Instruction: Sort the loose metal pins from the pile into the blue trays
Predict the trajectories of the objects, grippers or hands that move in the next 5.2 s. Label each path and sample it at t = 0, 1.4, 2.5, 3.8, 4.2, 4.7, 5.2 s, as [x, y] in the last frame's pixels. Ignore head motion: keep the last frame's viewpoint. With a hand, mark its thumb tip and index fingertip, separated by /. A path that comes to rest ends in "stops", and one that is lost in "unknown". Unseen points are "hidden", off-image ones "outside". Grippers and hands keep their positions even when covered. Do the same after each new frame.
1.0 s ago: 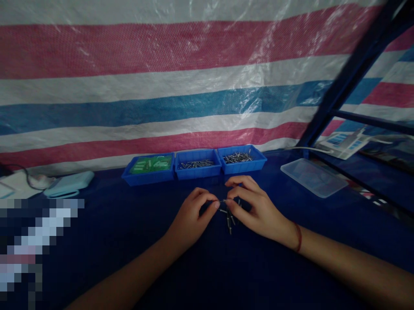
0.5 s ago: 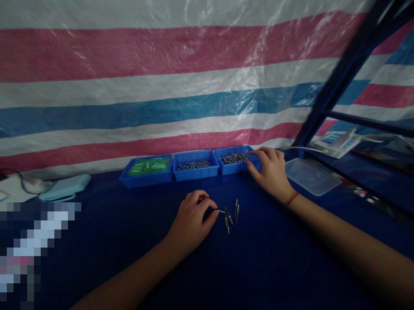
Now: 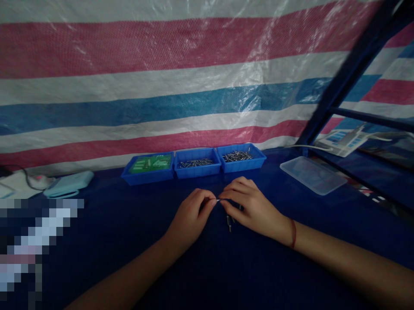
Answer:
small metal pin: [218, 200] [218, 199] [246, 153] hidden hidden hidden hidden
small metal pin: hidden hidden hidden [203, 199] [212, 208] stops
left hand: [213, 201]/[215, 204] [215, 201]/[216, 202] [239, 237]/[246, 214] [205, 207]/[205, 196] [208, 208]/[211, 208] [208, 211]/[212, 216] [207, 210]/[212, 216]
right hand: [223, 204]/[219, 201] [223, 202]/[221, 204] [247, 161]/[246, 153] [211, 198]/[209, 202] [211, 212]/[210, 217] [210, 220]/[208, 229] [209, 220]/[208, 228]

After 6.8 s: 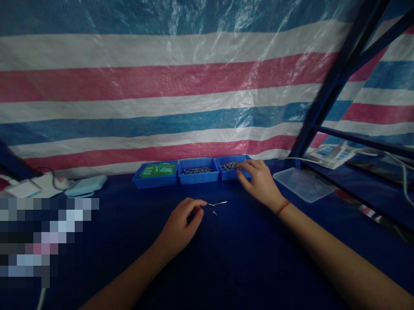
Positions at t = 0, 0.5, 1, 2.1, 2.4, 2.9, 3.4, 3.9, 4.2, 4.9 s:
small metal pin: [221, 203] [221, 201] [210, 209] [209, 213] [208, 211] [212, 201] [228, 174] [244, 162] hidden hidden
small metal pin: hidden hidden hidden hidden hidden hidden hidden hidden [199, 205] [208, 203]
left hand: [202, 210]/[208, 206] [203, 212]/[209, 209] [209, 212]/[211, 214] [207, 211]/[210, 210] [206, 210]/[210, 208] [205, 208]/[207, 207] [208, 210]/[210, 201] [210, 215]/[215, 211] [199, 210]/[201, 205] [204, 206]/[208, 209]
right hand: [238, 174]/[235, 171] [226, 198]/[223, 205] [207, 213]/[209, 219] [206, 216]/[207, 228] [205, 216]/[206, 224] [211, 203]/[213, 206] [229, 177]/[231, 182] [246, 165]/[245, 163] [234, 179]/[230, 180] [212, 206]/[209, 203]

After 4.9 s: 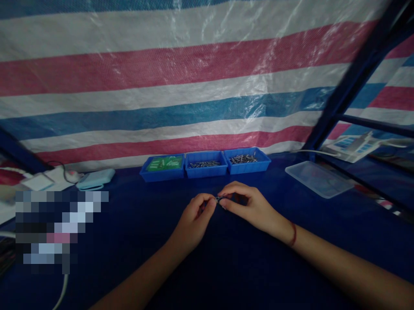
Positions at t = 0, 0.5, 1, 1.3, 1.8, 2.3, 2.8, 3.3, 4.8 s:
small metal pin: [217, 198] [221, 198] [220, 201] [214, 201] [218, 202] [252, 156] hidden hidden hidden
left hand: [214, 200]/[217, 204] [218, 201]/[222, 206] [218, 203]/[221, 207] [217, 203]/[218, 206] [216, 203]/[213, 208] [212, 205]/[218, 204] [209, 198]/[211, 199] [211, 199]/[210, 192] [217, 204]/[221, 205]
right hand: [222, 201]/[219, 198] [225, 199]/[223, 200] [225, 203]/[223, 203] [225, 202]/[222, 202] [222, 208]/[217, 210] [253, 159]/[254, 155] [228, 191]/[223, 190] [222, 196]/[220, 198] [228, 198]/[223, 196]

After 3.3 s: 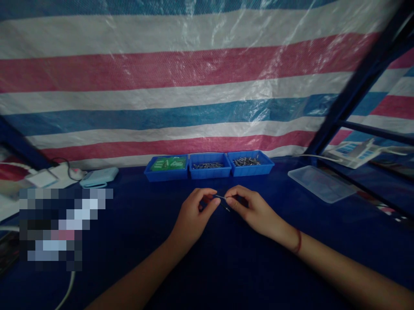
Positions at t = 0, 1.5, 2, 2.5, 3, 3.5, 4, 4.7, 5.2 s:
small metal pin: [220, 197] [229, 198] [255, 152] hidden hidden hidden hidden hidden hidden
small metal pin: [227, 209] [227, 209] [227, 209] [225, 201] [225, 199] [229, 200] [228, 200] [223, 200] [259, 151]
left hand: [217, 200]/[216, 192] [223, 204]/[226, 206] [226, 209]/[231, 202] [223, 205]/[224, 205] [220, 200]/[220, 201] [227, 206]/[229, 207] [227, 206]/[228, 208] [223, 204]/[223, 203] [223, 202]/[222, 192]
right hand: [227, 197]/[225, 199] [235, 199]/[230, 196] [258, 158]/[256, 156] [238, 190]/[233, 188] [229, 203]/[228, 206] [232, 199]/[232, 201] [233, 201]/[230, 204] [230, 200]/[227, 201] [261, 158]/[257, 159]

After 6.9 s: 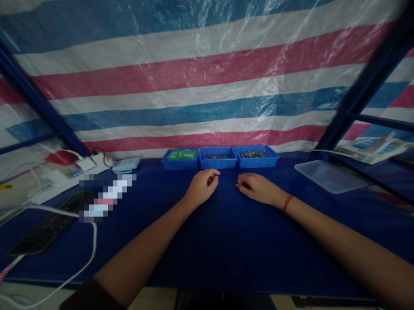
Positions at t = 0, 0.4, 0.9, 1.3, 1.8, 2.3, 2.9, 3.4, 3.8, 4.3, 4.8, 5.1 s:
blue plastic tray: [180, 158] [180, 156] [178, 167] [185, 178] [212, 186] [238, 171] [239, 175] [272, 154] [284, 150] [176, 147] [179, 163] [181, 160]
bunch of small green plastic bags: [182, 155] [182, 153] [181, 163] [189, 176] [217, 185] [227, 169] [224, 189] [231, 185] [231, 185] [231, 185] [220, 189] [220, 189]
left hand: [216, 177]/[220, 175] [193, 166]/[190, 158] [198, 172]/[190, 174] [201, 183]/[195, 176] [221, 204]/[223, 168] unknown
right hand: [238, 186]/[243, 190] [239, 185]/[244, 189] [239, 185]/[244, 189] [237, 187]/[237, 185] [233, 207]/[227, 172] [245, 181]/[246, 150] [241, 184]/[243, 151] [276, 156]/[271, 134] [285, 167]/[285, 135] [230, 193]/[227, 176] [233, 200]/[226, 177] [233, 200]/[226, 177]

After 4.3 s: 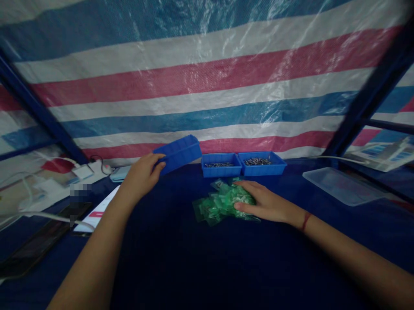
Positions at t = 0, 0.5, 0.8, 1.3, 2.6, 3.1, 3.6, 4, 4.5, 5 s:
blue plastic tray: [177, 155] [180, 171] [182, 167] stops
bunch of small green plastic bags: [225, 201] [225, 202] [224, 203] [223, 203] [238, 203] [237, 211] [236, 209] [235, 210] [238, 207] [233, 208]
blue plastic tray of dark metal pins: [221, 164] [221, 164] [221, 164] [221, 164] [221, 164] [221, 164] [218, 165] [259, 173] [311, 213] [323, 212]
left hand: [164, 163]/[167, 158] [161, 172]/[168, 171] [167, 172]/[172, 170] [180, 171]/[179, 160] [216, 197]/[219, 184] [233, 211]/[231, 192] [236, 219]/[233, 194] [235, 217]/[232, 193] [251, 227]/[252, 197] [229, 187]/[231, 174]
right hand: [237, 206]/[231, 186] [240, 214]/[231, 188] [239, 214]/[231, 188] [236, 220]/[229, 184] [259, 189]/[257, 178] [233, 192]/[228, 187] [232, 162]/[226, 162] [295, 182]/[286, 174] [339, 242]/[338, 213] [341, 231]/[342, 200]

